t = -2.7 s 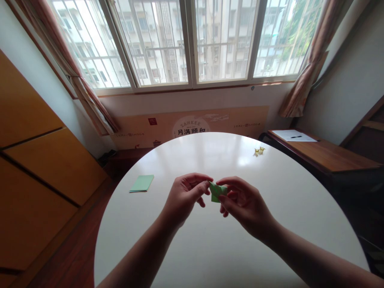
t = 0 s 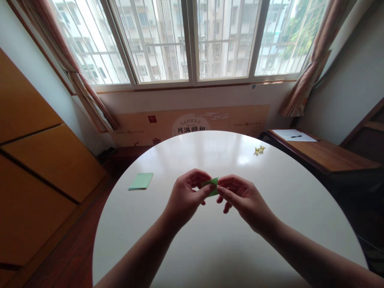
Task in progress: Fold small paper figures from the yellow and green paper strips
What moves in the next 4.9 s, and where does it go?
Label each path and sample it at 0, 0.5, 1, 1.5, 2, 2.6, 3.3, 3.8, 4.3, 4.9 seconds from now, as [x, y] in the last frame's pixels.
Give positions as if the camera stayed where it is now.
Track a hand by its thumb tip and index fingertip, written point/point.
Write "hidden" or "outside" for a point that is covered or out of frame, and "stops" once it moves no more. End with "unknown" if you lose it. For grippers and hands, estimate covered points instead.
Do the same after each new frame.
small folded green paper: [212, 186] [215, 190] [218, 192] [218, 197] [218, 198] [217, 199] [215, 198] [218, 191] [218, 194] [216, 201]
left hand: [220, 187]/[212, 185] [222, 187]/[213, 189] [218, 188]/[216, 181] [212, 192]/[218, 189] [218, 190]/[220, 188] [217, 184]/[217, 187] [220, 188]/[220, 190] [221, 188]/[219, 193] [219, 188]/[218, 192] [219, 184]/[218, 187]
right hand: [217, 191]/[215, 188] [215, 193]/[217, 187] [215, 191]/[221, 189] [214, 198]/[219, 194] [214, 198]/[220, 193] [214, 201]/[220, 195] [214, 199]/[220, 192] [217, 191]/[219, 196] [218, 189]/[221, 195] [217, 193]/[219, 198]

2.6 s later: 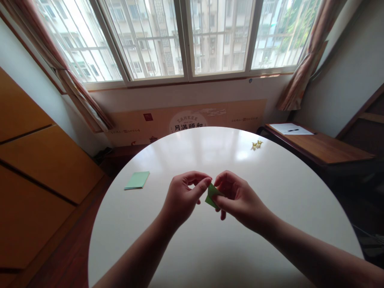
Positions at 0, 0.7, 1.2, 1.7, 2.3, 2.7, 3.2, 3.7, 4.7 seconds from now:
small folded green paper: [212, 196] [211, 195] [213, 188] [214, 190] [211, 198] [214, 197] [211, 196] [211, 197] [217, 196]
right hand: [210, 199]/[215, 191] [209, 196]/[216, 188] [212, 188]/[214, 193] [214, 185]/[216, 192] [213, 190]/[214, 195] [214, 191]/[216, 195] [211, 189]/[211, 192] [211, 191]/[212, 193] [217, 185]/[216, 193]

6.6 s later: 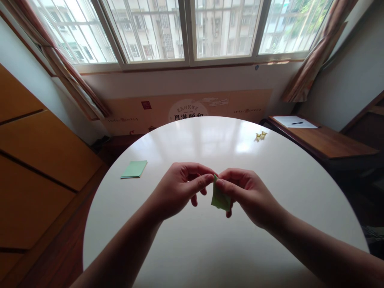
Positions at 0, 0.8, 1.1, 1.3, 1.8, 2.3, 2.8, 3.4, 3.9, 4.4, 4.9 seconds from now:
small folded green paper: [220, 195] [219, 195] [216, 198] [216, 199] [224, 197] [225, 197] [227, 196] [229, 199] [228, 197] [227, 198] [219, 180]
left hand: [215, 177]/[218, 180] [214, 181]/[215, 181] [208, 182]/[211, 188] [209, 178]/[210, 184] [218, 179]/[220, 181] [217, 177]/[216, 181] [214, 177]/[218, 174] [214, 182]/[216, 185] [210, 182]/[213, 182] [212, 180]/[212, 184] [219, 176]/[219, 184]
right hand: [216, 183]/[214, 190] [215, 187]/[215, 190] [213, 189]/[213, 192] [212, 189]/[213, 193] [217, 184]/[215, 193] [217, 182]/[216, 192] [218, 181]/[215, 187] [217, 184]/[217, 193] [216, 183]/[218, 193] [215, 183]/[215, 193] [220, 170]/[214, 172]

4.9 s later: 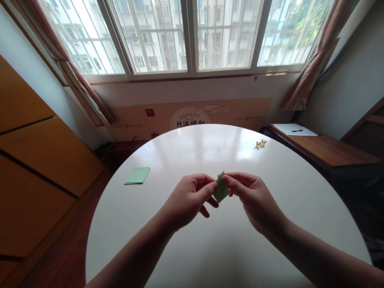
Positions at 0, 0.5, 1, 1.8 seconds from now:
left hand: [221, 184]/[222, 191] [218, 183]/[214, 191] [217, 182]/[211, 180] [215, 181]/[215, 185]
right hand: [222, 178]/[216, 180] [218, 182]/[212, 181] [218, 183]/[213, 178] [218, 183]/[212, 190]

